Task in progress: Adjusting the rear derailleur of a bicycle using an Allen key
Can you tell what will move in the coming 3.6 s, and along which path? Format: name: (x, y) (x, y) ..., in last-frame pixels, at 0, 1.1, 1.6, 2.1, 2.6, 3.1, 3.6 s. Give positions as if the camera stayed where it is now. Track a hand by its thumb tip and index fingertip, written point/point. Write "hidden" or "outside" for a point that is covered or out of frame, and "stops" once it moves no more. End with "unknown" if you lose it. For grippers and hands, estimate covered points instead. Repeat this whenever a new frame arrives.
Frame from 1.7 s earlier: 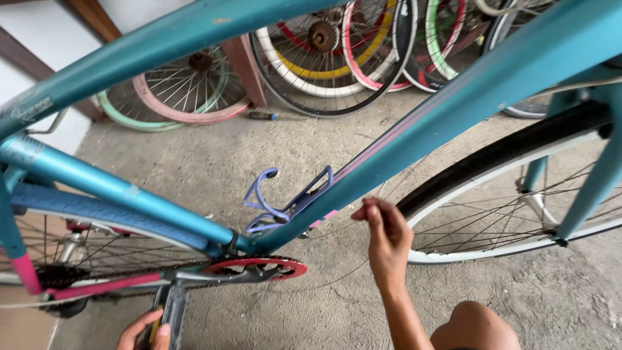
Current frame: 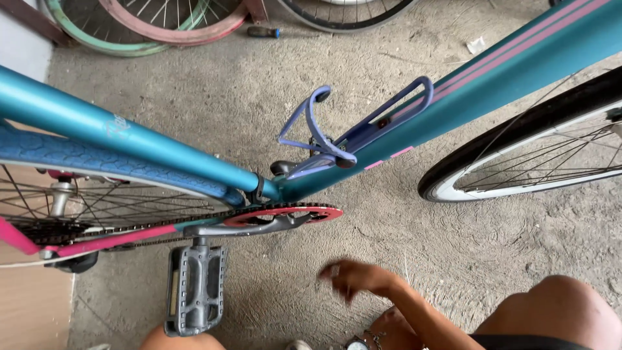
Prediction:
thin steel shift cable: (515, 122) (507, 111) (493, 138) (504, 126) (498, 143) (501, 128) (362, 240)
right hand: (341, 286)/(325, 282) (320, 192)/(309, 179) (318, 181)/(307, 174) (320, 195)/(315, 198) (322, 193)/(320, 202) (308, 193)/(286, 179) (307, 203)/(286, 190)

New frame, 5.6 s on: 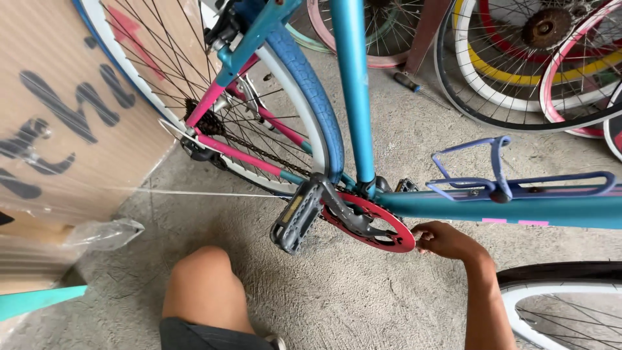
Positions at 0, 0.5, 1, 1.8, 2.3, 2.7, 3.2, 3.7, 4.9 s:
thin steel shift cable: (214, 193) (211, 187) (207, 177) (239, 176) (177, 185) (178, 184) (168, 187) (169, 185) (251, 163)
right hand: (416, 241)/(409, 237) (418, 277)/(409, 255) (228, 252)/(226, 254) (249, 188)/(250, 185) (245, 172)/(244, 174) (246, 171)/(245, 172) (256, 175)/(253, 171) (244, 171)/(239, 175) (254, 171)/(252, 172)

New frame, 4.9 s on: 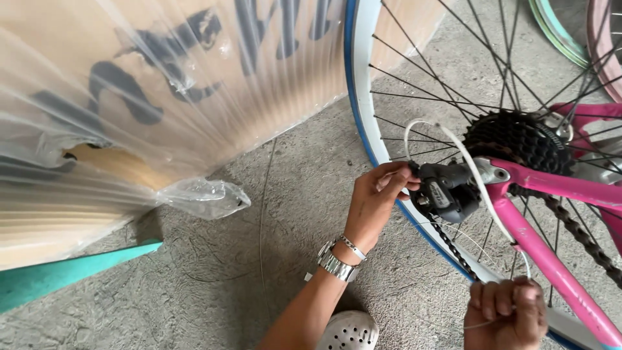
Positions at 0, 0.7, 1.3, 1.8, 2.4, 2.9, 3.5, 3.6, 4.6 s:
thin steel shift cable: (526, 267) (483, 297) (495, 303) (506, 295) (519, 278) (521, 266) (402, 226) (398, 232) (415, 227)
left hand: (409, 174)/(413, 166) (409, 177)/(415, 173) (412, 178)/(419, 176) (415, 183)/(420, 178) (413, 209)/(417, 209) (423, 189)/(425, 187) (392, 249)/(394, 252) (387, 262)/(387, 265) (418, 323)/(413, 321)
right hand: (530, 289)/(518, 283) (521, 258)/(514, 262) (528, 269)/(518, 261) (529, 276)/(520, 272) (501, 297)/(500, 279) (510, 278)/(502, 259) (503, 298)/(508, 278) (501, 308)/(508, 287) (418, 236)/(418, 216)

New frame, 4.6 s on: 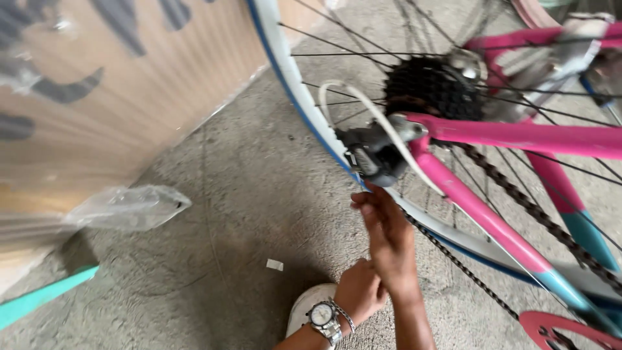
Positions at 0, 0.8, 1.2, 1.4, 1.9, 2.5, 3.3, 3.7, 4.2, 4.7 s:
thin steel shift cable: (367, 194) (387, 177) (388, 177) (385, 176) (384, 179) (378, 179) (377, 182) (378, 183) stops
left hand: (385, 283)/(381, 283) (373, 190)/(366, 165) (367, 183)/(367, 166) (369, 182)/(366, 164) (376, 183)/(370, 166) (373, 178)/(373, 170) (364, 175)/(376, 182) (365, 175)/(373, 190) (374, 176)/(375, 175) (376, 182)/(372, 164)
right hand: (367, 208)/(364, 186) (387, 187)/(379, 168) (387, 185)/(380, 166) (386, 185)/(380, 163) (386, 189)/(380, 167) (385, 193)/(388, 200) (380, 198)/(373, 178) (378, 201)/(375, 174) stops

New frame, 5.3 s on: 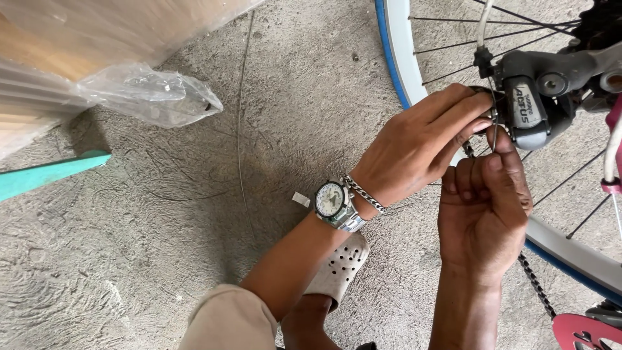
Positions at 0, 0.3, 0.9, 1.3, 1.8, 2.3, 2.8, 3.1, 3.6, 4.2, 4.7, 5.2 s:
thin steel shift cable: (495, 138) (491, 145) (495, 142) (501, 141) (495, 142) (498, 142) (500, 141) (504, 142) (505, 136) stops
left hand: (471, 127)/(487, 100) (481, 123)/(490, 113) (484, 127)/(480, 124) (490, 134)/(484, 113) (486, 133)/(482, 106) (481, 125)/(482, 125) (482, 130)/(481, 110) (484, 125)/(483, 111) (482, 122)/(480, 110) (483, 126)/(480, 115) (483, 119)/(473, 128) (485, 130)/(489, 112)
right hand: (490, 162)/(491, 132) (487, 168)/(494, 135) (495, 163)/(494, 139) (505, 167)/(496, 138) (493, 167)/(487, 136) (500, 167)/(502, 137) (504, 167)/(504, 140) (524, 168)/(505, 188) (520, 156)/(500, 198) (523, 154)/(508, 200) stops

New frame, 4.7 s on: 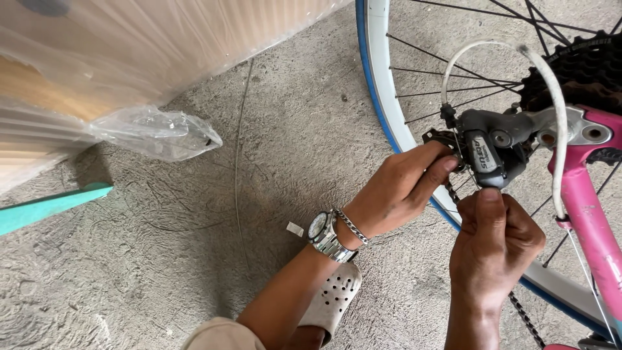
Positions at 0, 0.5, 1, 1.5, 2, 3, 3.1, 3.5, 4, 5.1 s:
thin steel shift cable: (472, 177) (474, 179) (469, 176) (472, 175) (472, 174) (464, 167) (465, 166) (462, 165) (465, 167) (467, 169)
small silver cable pinch bolt: (456, 159) (457, 158) (458, 156) (458, 154) (458, 157) (451, 149) (451, 146) (453, 146) (454, 148) (454, 153)
left hand: (450, 164)/(445, 170) (454, 172)/(456, 157) (436, 180)/(432, 183) (455, 167)/(458, 151) (459, 166)/(465, 148) (448, 162)/(449, 136) (448, 159)/(450, 135) (450, 159)/(451, 136) (450, 157)/(453, 143) (443, 153)/(450, 167)
right hand: (489, 192)/(482, 233) (488, 193)/(482, 235) (483, 190)/(475, 236) (486, 187)/(482, 235) (487, 191)/(478, 233) (468, 184)/(460, 218) (469, 183)/(461, 219) (461, 185)/(458, 184) (470, 182)/(462, 187) (471, 186)/(465, 187)

